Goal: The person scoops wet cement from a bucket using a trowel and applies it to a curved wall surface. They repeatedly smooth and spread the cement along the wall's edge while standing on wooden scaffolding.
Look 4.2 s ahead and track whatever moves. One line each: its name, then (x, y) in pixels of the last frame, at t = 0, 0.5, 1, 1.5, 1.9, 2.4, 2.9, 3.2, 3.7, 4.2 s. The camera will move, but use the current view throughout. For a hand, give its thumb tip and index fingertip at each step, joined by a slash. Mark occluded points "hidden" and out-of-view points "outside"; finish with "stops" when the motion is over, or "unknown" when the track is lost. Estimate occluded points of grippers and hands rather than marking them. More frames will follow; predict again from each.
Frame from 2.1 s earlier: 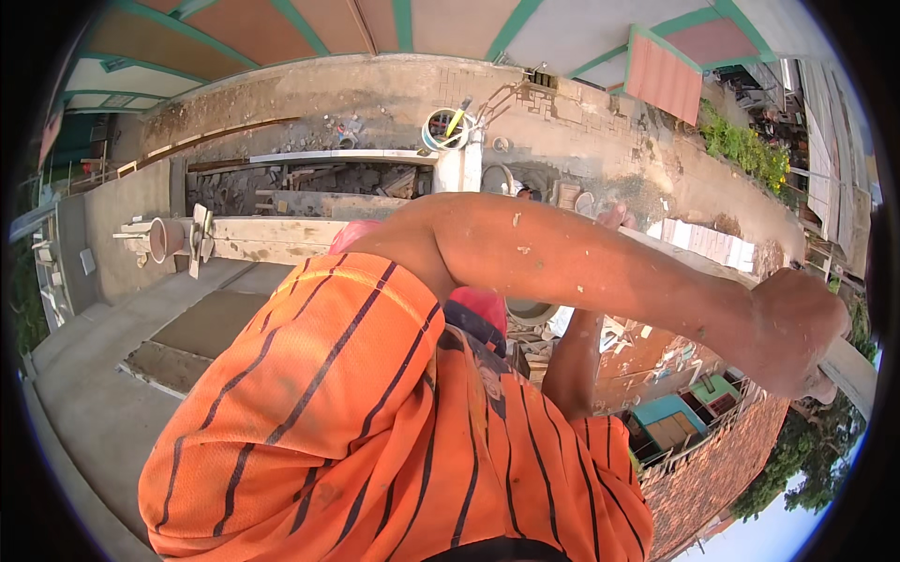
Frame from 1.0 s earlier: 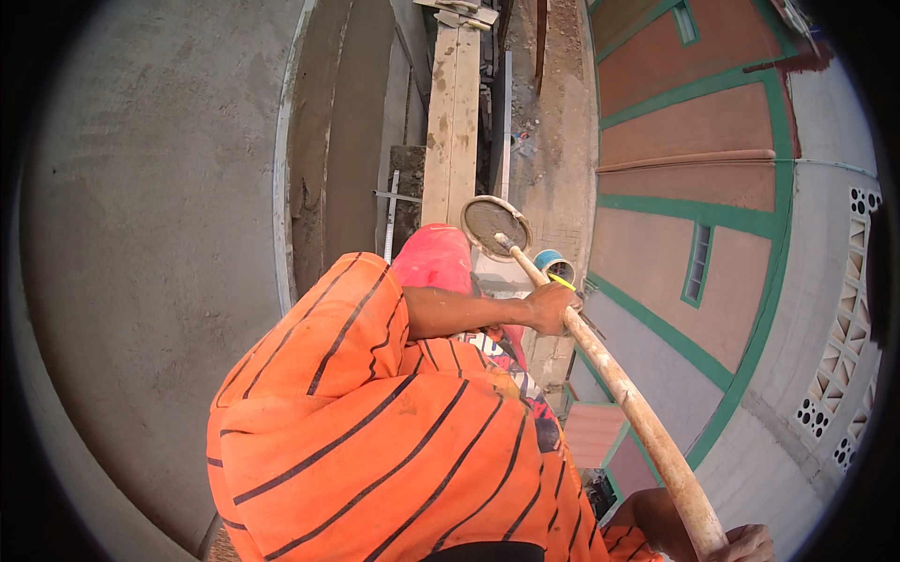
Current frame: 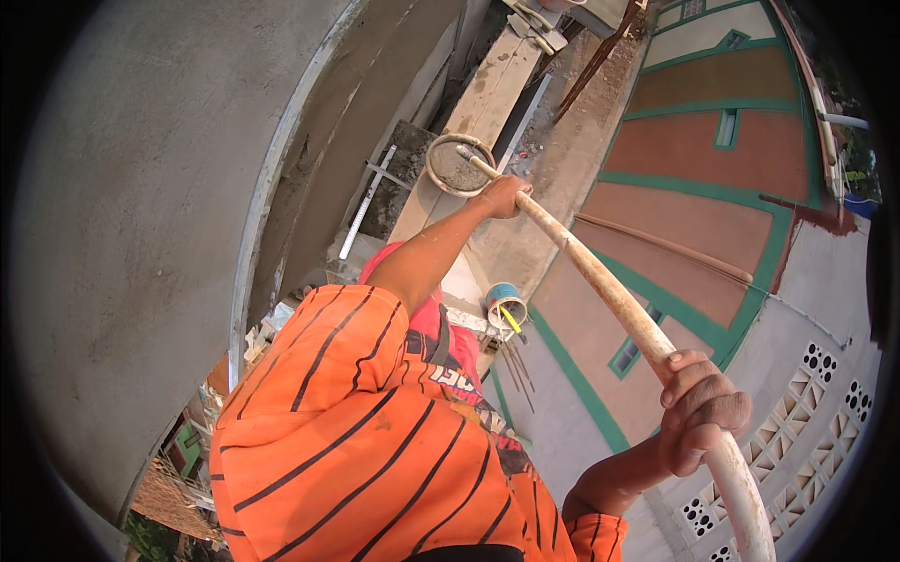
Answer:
long white PVC pipe: (605, 284) (604, 351) (554, 391) (517, 344) (564, 494) (495, 439) (478, 367) (479, 347) hidden hidden
left hand: (517, 205)/(520, 199) (515, 261)/(518, 249) (548, 102)/(537, 61) (845, 181)/(826, 194) (560, 497)/(568, 487) (453, 465)/(472, 464) (441, 273)/(446, 260) (429, 287)/(436, 279) (425, 301)/(431, 293) (427, 308)/(431, 299)
right hand: (700, 448)/(693, 418) (712, 472)/(699, 448) outside (419, 400)/(417, 393) (481, 446)/(477, 446) (484, 477)/(511, 479) (465, 389)/(477, 393) (473, 360)/(479, 366) (485, 356)/(492, 360) (475, 354)/(486, 362)

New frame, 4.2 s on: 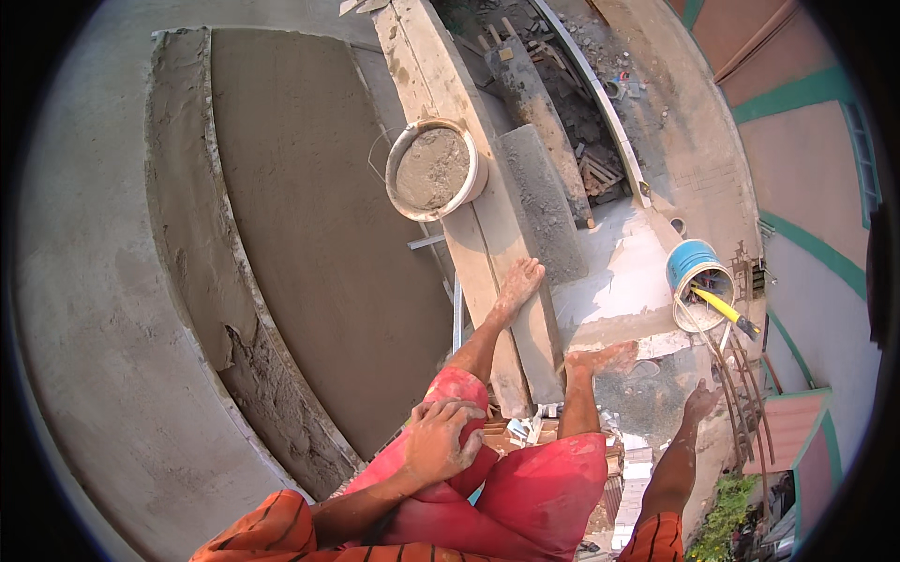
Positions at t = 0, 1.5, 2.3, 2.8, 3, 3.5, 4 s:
beige bucket of wet cement: (435, 169) (366, 114) (382, 80) stops
pointed trowel with wooden handle: outside outside outside outside outside (395, 12) (314, 62)
left hand: (477, 433)/(479, 415) (416, 429)/(422, 425) (434, 288)/(442, 290) (470, 205)/(473, 216) (455, 197)/(464, 205) (452, 192)/(453, 194) (454, 184)/(449, 185)
right hand: (701, 379)/(722, 381) (330, 104)/(341, 109) (337, 85)/(365, 77) outside outside (424, 4)/outside (351, 38)/(361, 36)

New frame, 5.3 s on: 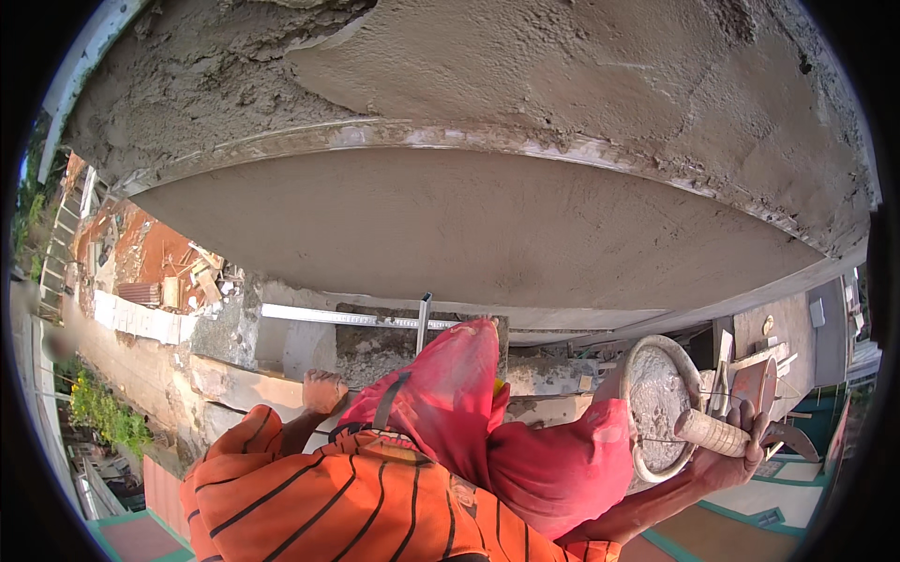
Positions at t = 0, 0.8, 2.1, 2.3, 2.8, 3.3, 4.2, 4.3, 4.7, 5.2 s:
beige bucket of wet cement: (658, 407) (349, 367) (269, 405) (283, 397) (281, 384) (278, 377) (284, 377) stops
pointed trowel with wooden handle: (759, 441) (239, 351) (286, 352) (311, 382) (344, 348) (314, 387) (316, 386) (317, 381) (319, 386) (298, 375)
left hand: (341, 388)/(337, 385) (240, 428)/(255, 389) (208, 447)/(194, 436) (221, 444)/(229, 429) (217, 422)/(218, 404) (213, 406)/(216, 389) (221, 412)/(223, 399) stops
right hand: (753, 437)/(751, 435) (155, 465)/(188, 447) (303, 396)/(300, 377) (343, 385)/(323, 363) (355, 336)/(347, 317) (338, 392)/(337, 372) (349, 389)/(353, 367) (350, 384)/(353, 361) (355, 387)/(363, 369) (332, 378)/(334, 356)

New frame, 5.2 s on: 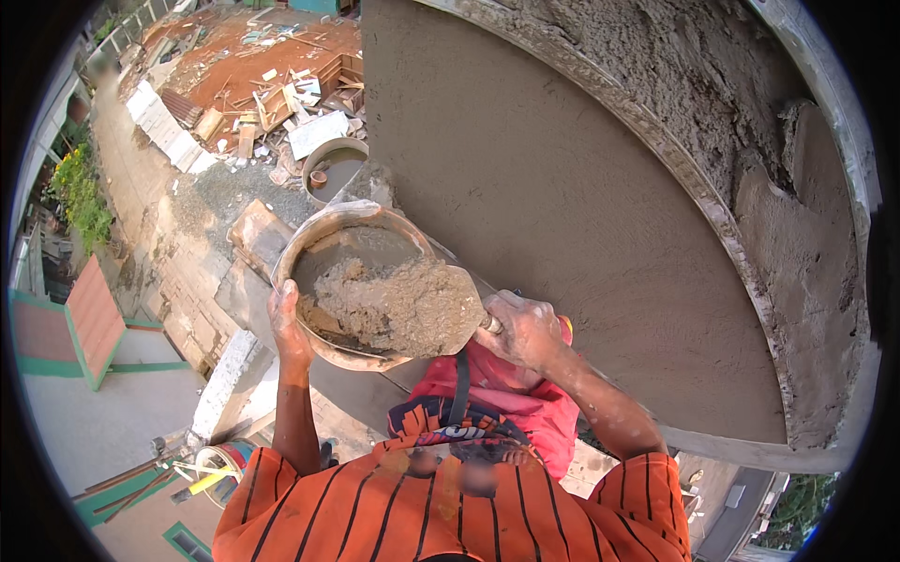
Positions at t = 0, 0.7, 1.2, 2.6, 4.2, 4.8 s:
pointed trowel with wooden handle: (439, 309) (800, 145) (836, 169) (470, 271) (733, 23) (810, 110)
right hand: (476, 330)/(488, 310) (804, 218)/(792, 259) (836, 232)/(816, 267) (508, 283)/(510, 266) (749, 72)/(729, 114) (821, 166)/(795, 198)

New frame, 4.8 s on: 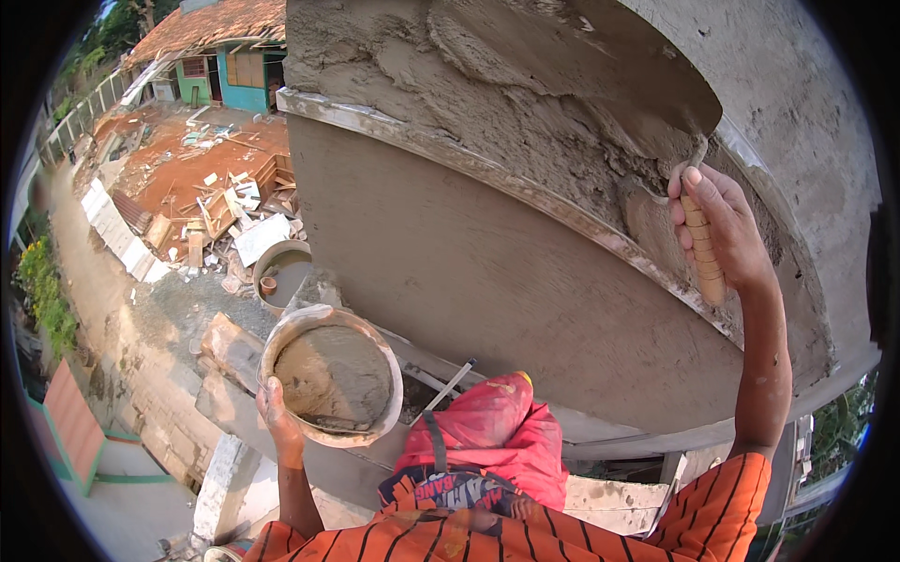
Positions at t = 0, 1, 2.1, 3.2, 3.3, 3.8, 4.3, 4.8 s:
beige bucket of wet cement: (332, 377) (329, 379) (322, 382) (329, 381) (326, 381) (321, 397) (304, 392) (302, 393)
pointed trowel with wooden handle: (668, 119) (419, 52) (615, 135) (381, 398) (375, 392) (322, 326) (374, 27) (421, 27)
left hand: (270, 383)/(268, 369) (269, 383)/(275, 367) (263, 392)/(268, 375) (282, 384)/(286, 362) (276, 387)/(280, 366) (252, 402)/(259, 379) (235, 409)/(248, 391) (232, 412)/(246, 392)
right hand: (687, 164)/(675, 202) (428, 89)/(457, 139) (603, 205)/(601, 217) (406, 410)/(403, 396) (403, 406)/(401, 393) (364, 358)/(362, 340) (368, 32)/(366, 56) (419, 38)/(412, 62)

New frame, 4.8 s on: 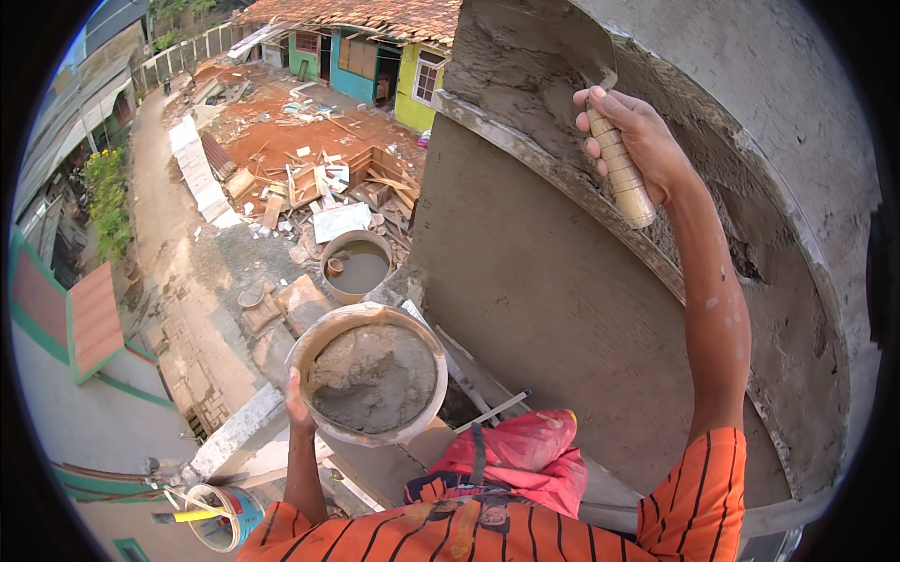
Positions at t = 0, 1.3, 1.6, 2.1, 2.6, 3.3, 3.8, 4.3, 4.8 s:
beige bucket of wet cement: (367, 374) hidden hidden hidden hidden hidden (364, 376) (405, 375) (410, 371)
pointed trowel with wooden handle: (593, 81) (529, 54) (587, 65) (492, 64) (496, 52) (621, 106) (482, 333) (498, 385) (439, 403)
right hand: (593, 92)/(577, 108) (511, 69)/(524, 89) (567, 87)/(575, 107) (496, 109)/(512, 116) (489, 50)/(481, 67) (596, 128)/(605, 140) (478, 396)/(468, 399) (528, 380)/(532, 366) (459, 427)/(460, 412)

